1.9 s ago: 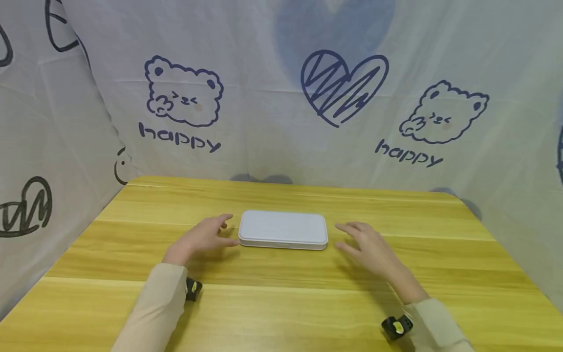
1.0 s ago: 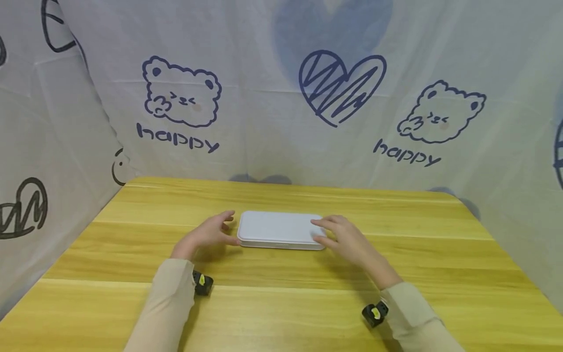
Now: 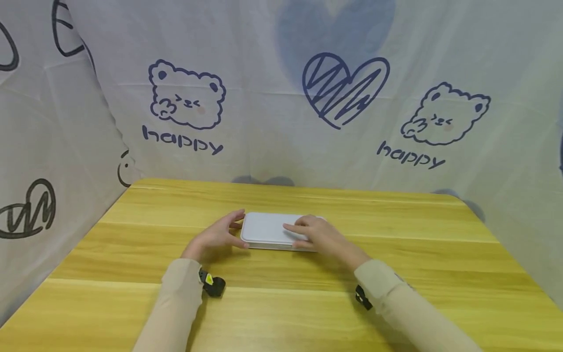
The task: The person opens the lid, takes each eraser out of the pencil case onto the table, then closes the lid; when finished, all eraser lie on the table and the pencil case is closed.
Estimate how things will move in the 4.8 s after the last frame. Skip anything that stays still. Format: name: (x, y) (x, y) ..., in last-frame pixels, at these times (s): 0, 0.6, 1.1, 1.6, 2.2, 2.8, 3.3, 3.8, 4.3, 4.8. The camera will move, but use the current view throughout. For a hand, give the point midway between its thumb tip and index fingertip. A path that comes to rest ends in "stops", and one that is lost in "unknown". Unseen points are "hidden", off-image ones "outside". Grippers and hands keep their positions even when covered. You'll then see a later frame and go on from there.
white pencil case lid: (283, 229) (283, 229) (283, 228) (284, 229) (284, 229) (284, 228) (284, 224) (283, 215) (285, 207) (285, 203)
right hand: (286, 234) (280, 240) (280, 239) (280, 239) (281, 238) (281, 239) (281, 235) (284, 221) (286, 204) (289, 194)

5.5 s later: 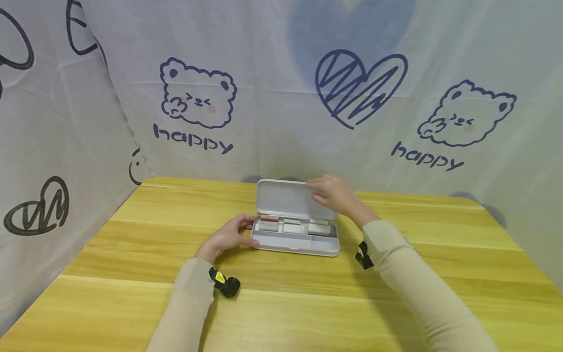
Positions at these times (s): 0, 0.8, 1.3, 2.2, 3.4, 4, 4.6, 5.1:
white eraser: (319, 229) (319, 229) (319, 229) (319, 229) (319, 228) (319, 229) (324, 224) (337, 219)
right hand: (305, 190) (306, 195) (307, 192) (320, 214) (322, 227) (322, 227) (329, 222) (341, 217)

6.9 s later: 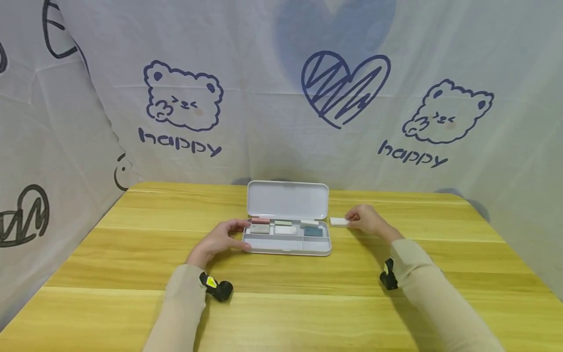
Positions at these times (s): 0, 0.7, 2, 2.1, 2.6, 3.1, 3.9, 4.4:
white eraser: (310, 223) (310, 223) (309, 223) (309, 223) (310, 224) (310, 222) (320, 218) (338, 218)
right hand: (338, 221) (342, 216) (312, 223) (312, 223) (312, 222) (312, 217) (323, 212) (341, 212)

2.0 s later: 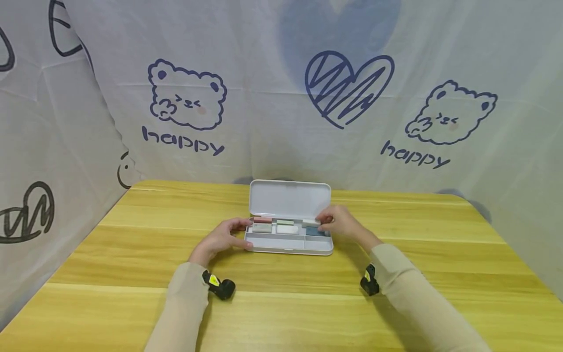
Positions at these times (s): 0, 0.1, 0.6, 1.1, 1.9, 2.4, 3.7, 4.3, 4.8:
white eraser: (311, 223) (311, 223) (312, 224) (312, 221) (322, 218) (340, 218) (365, 220) stops
right hand: (313, 223) (314, 223) (314, 222) (314, 216) (325, 212) (343, 212) (365, 215) stops

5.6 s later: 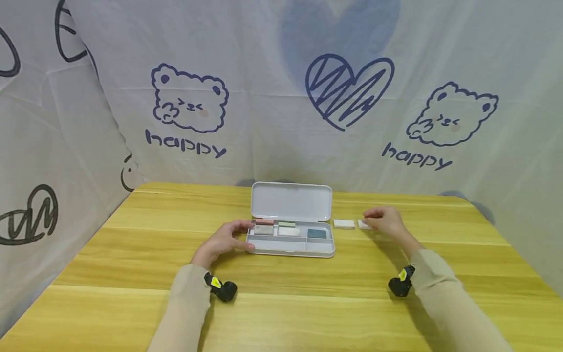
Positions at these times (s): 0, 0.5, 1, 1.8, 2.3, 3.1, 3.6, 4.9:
blue eraser: (317, 234) (317, 234) (317, 234) (317, 233) (316, 233) (316, 233) (315, 233) (348, 228)
right hand: (358, 215) (340, 217) (322, 223) (315, 228) (314, 229) (315, 229) (314, 225) (347, 221)

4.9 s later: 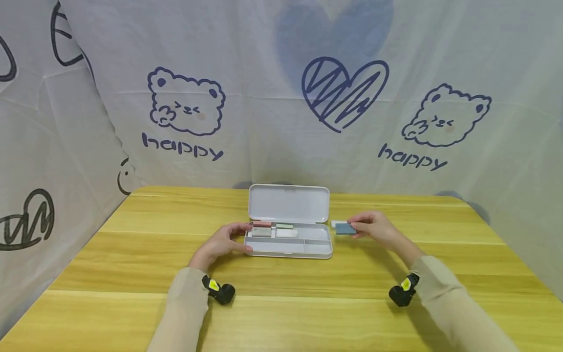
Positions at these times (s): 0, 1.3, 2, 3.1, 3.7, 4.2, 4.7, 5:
blue eraser: (346, 229) (383, 222) (383, 225) stops
right hand: (345, 222) (381, 218) (381, 220) (384, 220) (372, 215) (351, 214) (327, 217) (313, 222)

